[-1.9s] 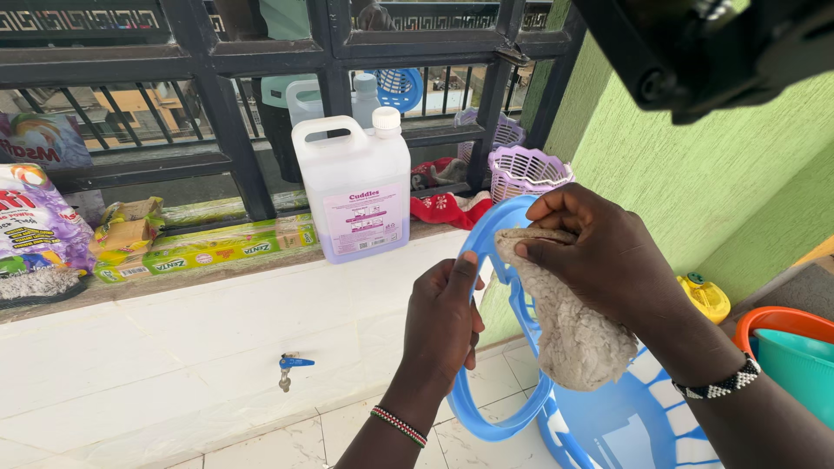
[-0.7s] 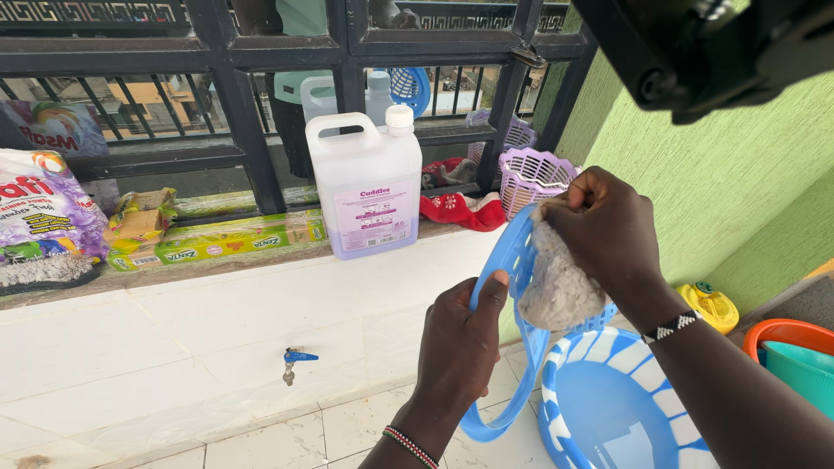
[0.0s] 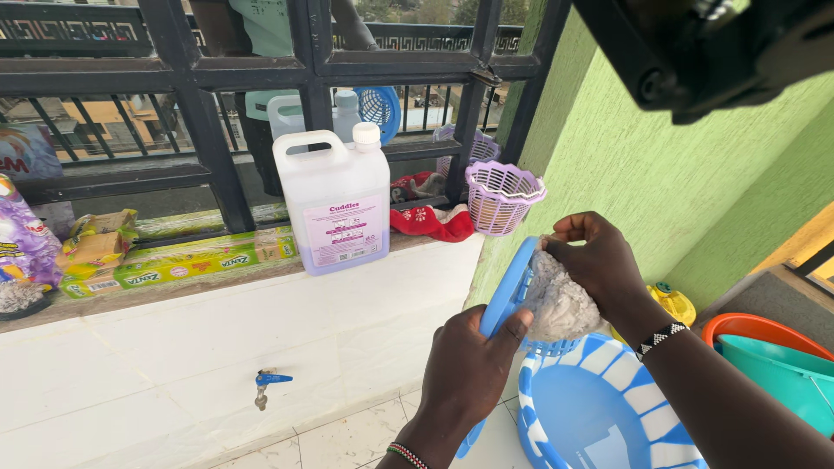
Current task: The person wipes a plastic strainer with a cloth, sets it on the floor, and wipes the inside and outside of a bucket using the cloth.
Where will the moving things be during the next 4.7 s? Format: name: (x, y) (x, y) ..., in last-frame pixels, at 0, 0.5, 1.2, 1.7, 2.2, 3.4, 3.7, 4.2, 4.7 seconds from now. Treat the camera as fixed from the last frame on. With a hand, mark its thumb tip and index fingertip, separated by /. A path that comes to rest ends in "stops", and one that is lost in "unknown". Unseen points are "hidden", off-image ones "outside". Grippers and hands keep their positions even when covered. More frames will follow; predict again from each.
blue plastic mop strainer: (524, 302) (631, 323) (633, 329) (592, 334) (588, 346) (595, 352) (590, 350) (592, 351) (607, 331)
fluffy off-white cloth with red lining: (558, 300) (702, 345) (704, 375) (636, 396) (628, 386) (622, 331) (614, 356) (598, 359) (610, 277)
left hand: (531, 312)/(507, 352) (618, 349)/(588, 335) (634, 339)/(630, 308) (596, 346)/(593, 333) (593, 338)/(569, 319) (612, 360)/(593, 328) (595, 353)/(590, 317) (604, 344)/(582, 312) (576, 348)/(572, 318)
right hand: (541, 241)/(554, 230) (666, 268)/(634, 255) (632, 315)/(610, 299) (585, 322)/(585, 318) (586, 328)/(587, 307) (603, 277)/(602, 277) (590, 297)/(587, 292) (579, 311)/(572, 291) (608, 237)/(609, 242)

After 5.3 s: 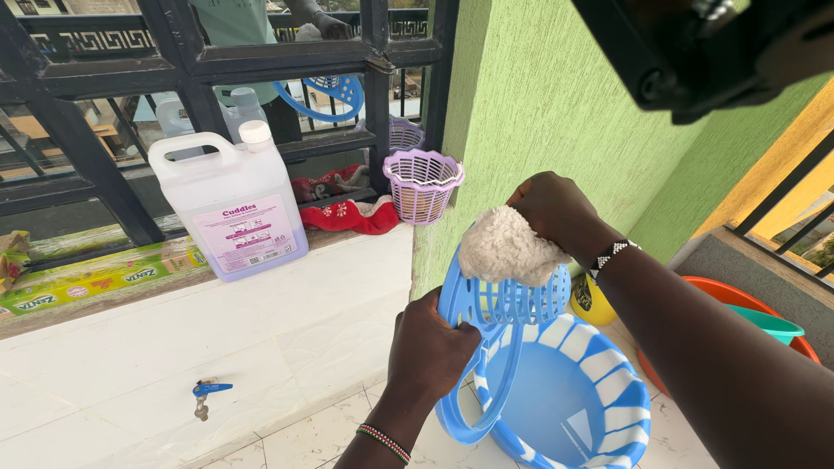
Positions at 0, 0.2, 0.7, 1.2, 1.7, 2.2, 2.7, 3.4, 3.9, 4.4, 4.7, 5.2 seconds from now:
blue plastic mop strainer: (498, 315) (495, 343) (509, 311) (495, 338) (451, 250) (488, 261) (512, 312) (511, 292) (499, 303) (495, 347) (506, 360) (500, 359)
fluffy off-white cloth with red lining: (508, 248) (484, 296) (542, 233) (550, 282) (448, 354) (464, 332) (520, 246) (584, 207) (580, 203) (517, 272) (527, 281) (526, 291)
left hand: (467, 328)/(468, 314) (484, 321)/(468, 298) (477, 340)/(480, 320) (474, 331)/(473, 304) (449, 288)/(448, 270) (456, 300)/(464, 258) (464, 316)/(487, 263) (435, 328)/(454, 290) (483, 283)/(470, 226) (485, 241)/(494, 254) (477, 291)/(482, 241) (472, 290)/(472, 242)
right hand: (497, 213)/(509, 216) (471, 240)/(477, 237) (521, 203)/(529, 197) (507, 254)/(483, 248) (429, 299)/(438, 259) (452, 252)/(449, 233) (503, 197)/(509, 186) (584, 170)/(573, 166) (614, 154)/(623, 141) (523, 207)/(491, 195) (571, 195)/(549, 163) (561, 233)/(545, 223)

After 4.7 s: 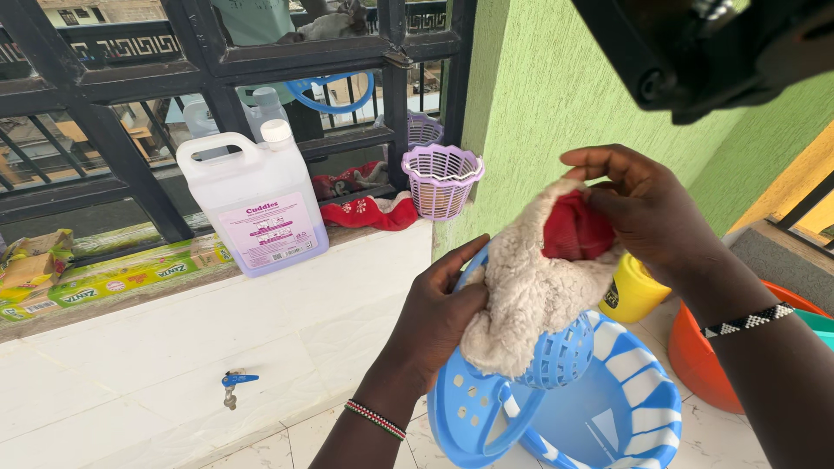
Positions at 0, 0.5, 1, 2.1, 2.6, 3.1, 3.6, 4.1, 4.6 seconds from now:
blue plastic mop strainer: (515, 358) (509, 357) (477, 348) (508, 282) (501, 283) (487, 294) (491, 299) (466, 312) (503, 304)
fluffy off-white cloth with red lining: (537, 280) (536, 290) (516, 299) (593, 212) (554, 221) (517, 248) (515, 223) (447, 295) (523, 200)
left hand: (486, 289)/(492, 240) (481, 288)/(482, 241) (502, 285)/(460, 250) (465, 250)/(478, 230) (480, 255)/(480, 234) (479, 269)/(472, 241) (450, 275)/(467, 258) (388, 255)/(455, 266) (399, 251)/(461, 277)
right hand: (582, 194)/(560, 162) (573, 232)/(556, 222) (533, 242)/(533, 259) (580, 164)/(559, 176) (557, 168)/(544, 175) (497, 211)/(493, 202) (515, 198)/(524, 185) (452, 315)/(426, 296) (515, 176)/(535, 154)

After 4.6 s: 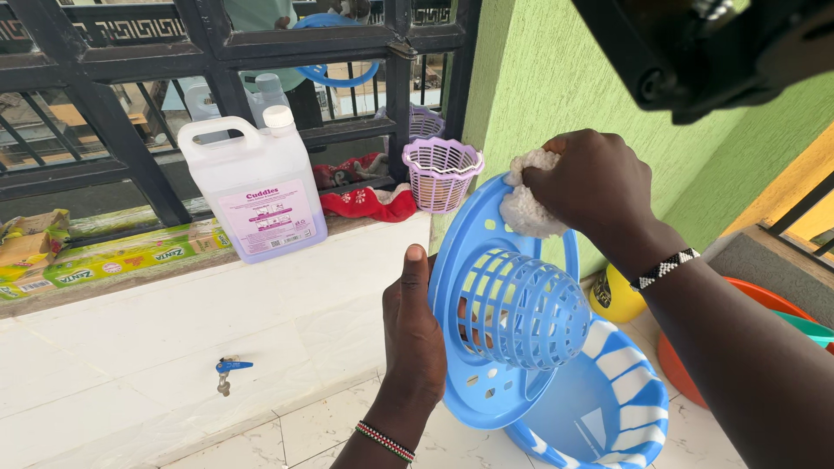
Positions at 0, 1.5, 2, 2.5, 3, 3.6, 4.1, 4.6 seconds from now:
blue plastic mop strainer: (508, 302) (434, 211) (446, 188) (456, 205) (546, 293) (520, 309) (531, 319) (531, 307)
fluffy off-white cloth with red lining: (529, 198) (533, 292) (608, 253) (655, 249) (568, 195) (518, 240) (507, 255) (537, 221)
left hand: (405, 247)/(466, 274) (353, 203)/(382, 185) (348, 206)/(386, 182) (367, 219)/(392, 202) (510, 241)/(532, 262) (461, 233)/(483, 292) (459, 230)/(496, 273) (457, 233)/(483, 285)
right hand: (522, 174)/(543, 152) (532, 309)/(526, 278) (590, 254)/(615, 224) (658, 231)/(669, 213) (576, 190)/(619, 153) (525, 272)/(522, 230) (527, 264)/(507, 213) (546, 239)/(547, 201)

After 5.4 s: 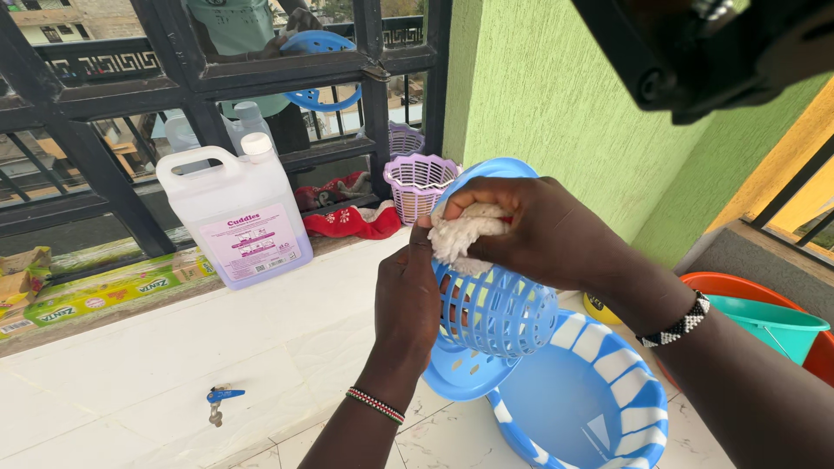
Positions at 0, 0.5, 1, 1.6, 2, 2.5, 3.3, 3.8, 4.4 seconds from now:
blue plastic mop strainer: (489, 293) (490, 293) (505, 311) (497, 310) (493, 291) (476, 273) (480, 262) (462, 247) (437, 238)
fluffy off-white cloth with red lining: (465, 237) (523, 216) (494, 241) (509, 262) (535, 250) (566, 291) (592, 248) (571, 234) (539, 350)
left hand: (421, 223)/(450, 273) (438, 246)/(469, 280) (450, 300)/(471, 270) (431, 310)/(448, 282) (417, 303)/(423, 278) (400, 296)/(396, 280) (407, 286)/(426, 249) (386, 279)/(413, 237) (387, 259)/(391, 226)
right hand: (473, 237)/(459, 207) (522, 218)/(532, 188) (501, 263)/(506, 212) (519, 280)/(512, 250) (538, 276)/(545, 239) (546, 284)/(550, 269) (597, 230)/(607, 213) (556, 236)/(580, 221) (507, 341)/(518, 334)

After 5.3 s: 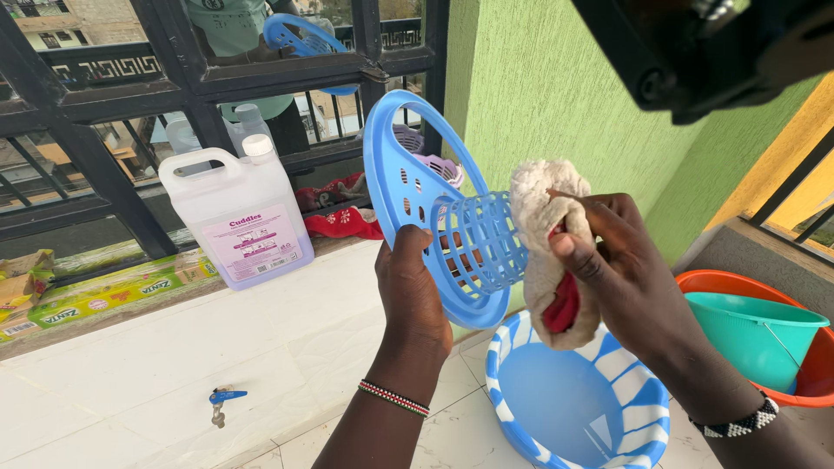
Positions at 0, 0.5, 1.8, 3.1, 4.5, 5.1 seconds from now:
blue plastic mop strainer: (450, 224) (481, 244) (455, 216) (496, 246) (503, 252) (516, 281)
fluffy off-white cloth with red lining: (553, 248) (563, 260) (459, 295) (545, 266) (677, 203) (546, 246)
left hand: (424, 230)/(435, 216) (451, 241)/(464, 258) (438, 193)/(452, 247) (491, 217)/(478, 276) (387, 223)/(426, 211) (428, 280)/(409, 201)
right hand: (556, 239)/(563, 217) (524, 200)/(527, 213) (452, 306)/(447, 277) (498, 208)/(515, 189) (719, 139)/(695, 134) (537, 259)/(532, 254)

